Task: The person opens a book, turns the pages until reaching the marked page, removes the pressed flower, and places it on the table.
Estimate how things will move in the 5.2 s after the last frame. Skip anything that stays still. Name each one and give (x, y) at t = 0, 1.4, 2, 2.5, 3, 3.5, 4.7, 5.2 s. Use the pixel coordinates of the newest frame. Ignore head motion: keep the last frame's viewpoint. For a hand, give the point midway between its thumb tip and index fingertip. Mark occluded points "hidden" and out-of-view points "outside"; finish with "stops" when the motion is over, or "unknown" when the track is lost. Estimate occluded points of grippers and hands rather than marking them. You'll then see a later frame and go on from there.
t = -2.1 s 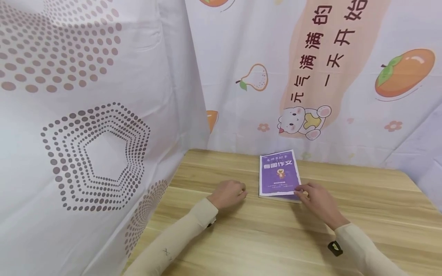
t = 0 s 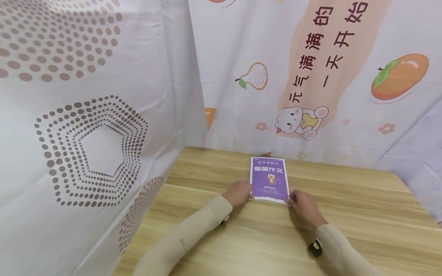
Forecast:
purple paperback book: (269, 179) (257, 189) (256, 189) (255, 191) (254, 191) (255, 190) (249, 191) (243, 190)
left hand: (250, 198) (239, 207) (237, 208) (234, 210) (237, 213) (238, 213) (232, 185) (230, 200)
right hand: (289, 202) (277, 214) (275, 216) (274, 214) (272, 218) (273, 217) (270, 216) (274, 217)

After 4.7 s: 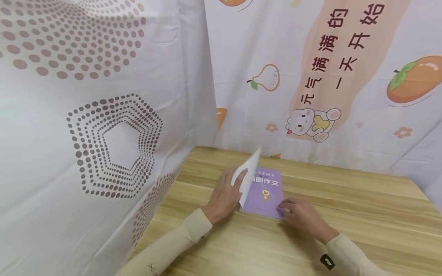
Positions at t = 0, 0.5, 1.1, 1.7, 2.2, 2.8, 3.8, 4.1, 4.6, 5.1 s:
purple paperback book: (259, 191) (252, 189) (250, 189) stops
left hand: (243, 184) (240, 198) (246, 209) (247, 209) (241, 185) (239, 190) (247, 207) (249, 213) (240, 192) (242, 183)
right hand: (280, 216) (283, 217) (284, 216) (281, 206) (279, 216) (282, 220) (281, 215) (278, 208) (279, 209) (281, 222)

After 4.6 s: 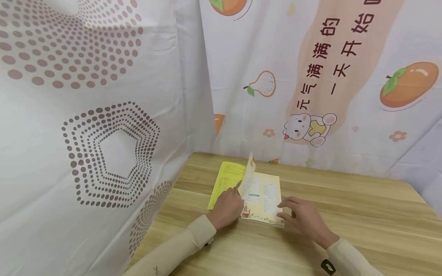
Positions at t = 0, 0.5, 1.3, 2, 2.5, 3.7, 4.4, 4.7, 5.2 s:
left hand: (238, 198) (240, 189) (241, 206) (248, 221) (246, 201) (242, 204) (250, 217) (249, 211) (241, 187)
right hand: (278, 214) (280, 227) (280, 223) (280, 219) (280, 209) (279, 223) (279, 219) (278, 209) (279, 221)

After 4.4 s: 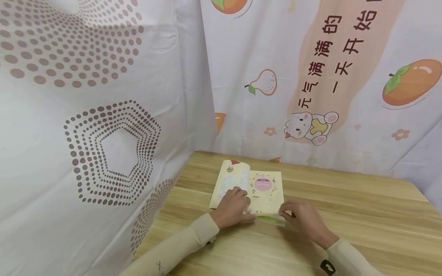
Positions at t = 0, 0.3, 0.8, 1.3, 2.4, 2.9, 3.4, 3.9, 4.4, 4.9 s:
left hand: (251, 216) (250, 209) (242, 186) (240, 194) (248, 212) (246, 203) (241, 187) (240, 197) (242, 204) (250, 215)
right hand: (280, 218) (279, 208) (280, 220) (284, 223) (282, 220) (281, 209) (281, 222) (282, 226) (280, 222) (280, 219)

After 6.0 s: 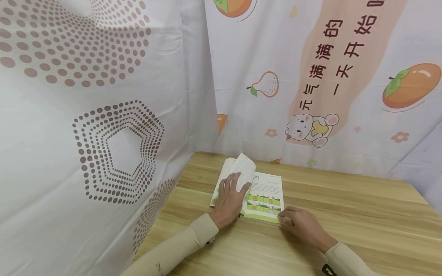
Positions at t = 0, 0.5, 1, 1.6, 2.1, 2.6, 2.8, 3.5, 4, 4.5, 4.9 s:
left hand: (244, 190) (244, 202) (248, 206) (248, 200) (240, 188) (238, 203) (237, 204) (242, 205) (250, 213) (243, 189) (240, 187)
right hand: (280, 223) (280, 223) (279, 222) (277, 209) (278, 225) (281, 224) (281, 224) (283, 224) (281, 214) (281, 214) (281, 227)

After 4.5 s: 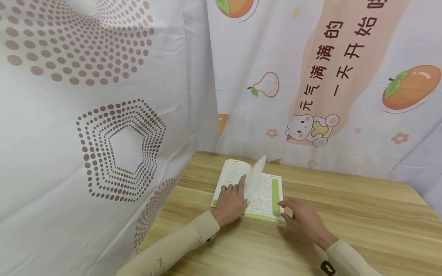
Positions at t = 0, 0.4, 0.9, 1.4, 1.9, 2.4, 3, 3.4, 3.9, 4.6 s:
left hand: (243, 189) (241, 187) (244, 202) (245, 203) (251, 213) (247, 193) (246, 187) (242, 190) (243, 201) (252, 212)
right hand: (280, 213) (280, 226) (283, 226) (285, 223) (281, 216) (282, 210) (281, 226) (283, 225) (284, 222) (282, 218)

